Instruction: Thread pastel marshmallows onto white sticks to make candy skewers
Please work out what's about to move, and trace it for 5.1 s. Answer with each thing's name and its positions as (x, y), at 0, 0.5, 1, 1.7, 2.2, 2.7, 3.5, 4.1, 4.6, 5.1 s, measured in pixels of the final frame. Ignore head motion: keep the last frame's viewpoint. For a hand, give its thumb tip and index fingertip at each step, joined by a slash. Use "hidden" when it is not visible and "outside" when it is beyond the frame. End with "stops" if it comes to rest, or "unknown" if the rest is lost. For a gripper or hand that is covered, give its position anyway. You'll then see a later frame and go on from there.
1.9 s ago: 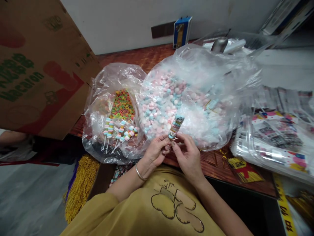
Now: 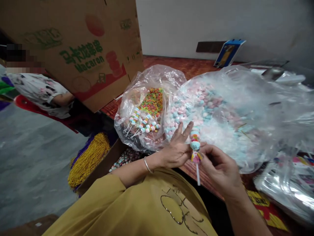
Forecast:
wrapped marshmallow skewer: (195, 146) (129, 148) hidden hidden hidden hidden hidden hidden hidden hidden
left hand: (192, 153)/(200, 150) (120, 152)/(122, 153) (150, 144)/(156, 146) (202, 151)/(217, 159) (201, 162)/(211, 170) (194, 158)/(208, 165) (186, 135)/(195, 135) (185, 132)/(192, 131) (187, 117)/(192, 131) (201, 127)/(197, 129)
right hand: (196, 154)/(199, 158) (131, 145)/(132, 146) (145, 168)/(146, 167) (288, 168)/(296, 165) unknown

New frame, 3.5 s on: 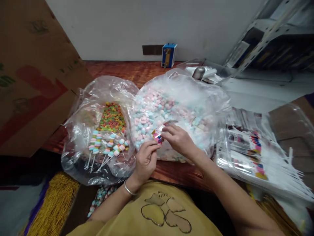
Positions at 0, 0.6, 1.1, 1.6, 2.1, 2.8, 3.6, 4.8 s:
pastel marshmallow skewer: (98, 142) (98, 142) (98, 142) (98, 142) (98, 142) (98, 142) (98, 142) (129, 151)
clear printed candy wrapper: (162, 132) (161, 130) (164, 130) (164, 138) (162, 145) (158, 148) hidden (95, 147)
left hand: (154, 150)/(161, 147) (153, 145)/(158, 142) (149, 132)/(159, 142) (162, 142)/(160, 142) (164, 146)/(165, 146) (162, 145)/(160, 147) unknown
right hand: (167, 135)/(161, 137) (163, 130)/(164, 130) (164, 146)/(158, 145) (175, 148)/(171, 146) (173, 150)/(172, 149) (170, 150)/(175, 161) (153, 153)/(151, 147) (140, 164)/(133, 160)

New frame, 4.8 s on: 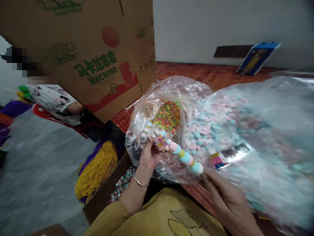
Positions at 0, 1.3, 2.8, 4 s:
pastel marshmallow skewer: (184, 157) (227, 184) (231, 179) (239, 166)
clear printed candy wrapper: (157, 138) (207, 156) (223, 160) (242, 163)
left hand: (151, 136)/(152, 140) (215, 155)/(204, 155) (236, 152)/(231, 161) (252, 166)/(249, 162)
right hand: (203, 180)/(194, 170) (262, 220)/(239, 213) (244, 207)/(246, 199) (258, 204)/(241, 204)

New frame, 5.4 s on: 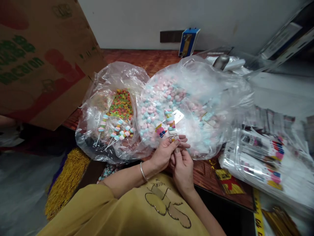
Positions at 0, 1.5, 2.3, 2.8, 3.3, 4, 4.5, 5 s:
pastel marshmallow skewer: (171, 125) (175, 134) (157, 134) (170, 139) (171, 141) (166, 166) (185, 158) (179, 142)
clear printed candy wrapper: (170, 122) (176, 131) (157, 132) (171, 137) (172, 139) (181, 149) (188, 158) (180, 140)
left hand: (181, 140)/(184, 138) (177, 149)/(174, 151) (162, 148)/(160, 146) (168, 149)/(168, 151) (166, 147)/(166, 151) (165, 164)/(167, 167) (168, 157)/(173, 159) (174, 153)/(170, 153)
right hand: (175, 149)/(172, 150) (171, 158)/(169, 166) (206, 165)/(203, 164) (204, 168)/(203, 169) (209, 169)/(208, 168) (171, 176)/(168, 172) (174, 169)/(169, 170) (176, 158)/(178, 153)

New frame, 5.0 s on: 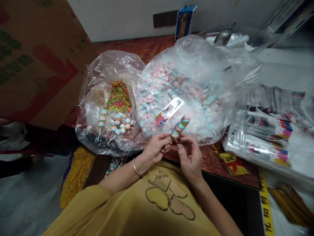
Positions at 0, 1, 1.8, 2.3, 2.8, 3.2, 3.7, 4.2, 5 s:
pastel marshmallow skewer: (180, 128) (172, 136) (176, 154) (102, 153) hidden hidden hidden hidden hidden
clear printed candy wrapper: (181, 126) (172, 136) (178, 156) (102, 153) hidden hidden hidden hidden hidden
clear printed candy wrapper: (169, 111) (169, 111) (169, 111) (169, 111) (169, 111) (169, 110) (168, 112) (162, 112) (163, 115)
left hand: (175, 139)/(171, 140) (168, 146)/(173, 149) (161, 141)/(173, 136) (25, 167)/(35, 172) (120, 141)/(125, 140) (165, 119)/(160, 111) (164, 116)/(159, 120) (155, 108)/(156, 116) (166, 117)/(163, 119)
right hand: (178, 145)/(179, 139) (178, 141)/(179, 143) (168, 143)/(170, 149) (108, 154)/(107, 155) (128, 170)/(127, 172) (181, 159)/(178, 159) (170, 144)/(166, 146) (174, 115)/(172, 114) (172, 118)/(173, 117)

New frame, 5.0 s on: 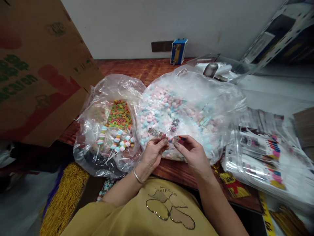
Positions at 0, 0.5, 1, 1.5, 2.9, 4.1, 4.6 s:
clear printed candy wrapper: (164, 136) (166, 140) (167, 142) (165, 141) (166, 140) (170, 143) (171, 144)
left hand: (169, 141)/(164, 140) (169, 140)/(166, 142) (169, 140)/(169, 144) (163, 137)/(162, 142) (163, 134)/(161, 142) (167, 139)/(166, 142) (174, 144)/(172, 143)
right hand: (174, 142)/(175, 139) (175, 144)/(178, 150) (175, 144)/(177, 154) (176, 148)/(181, 142) (174, 151)/(183, 143) (181, 149)/(180, 148) (183, 149)/(182, 152)

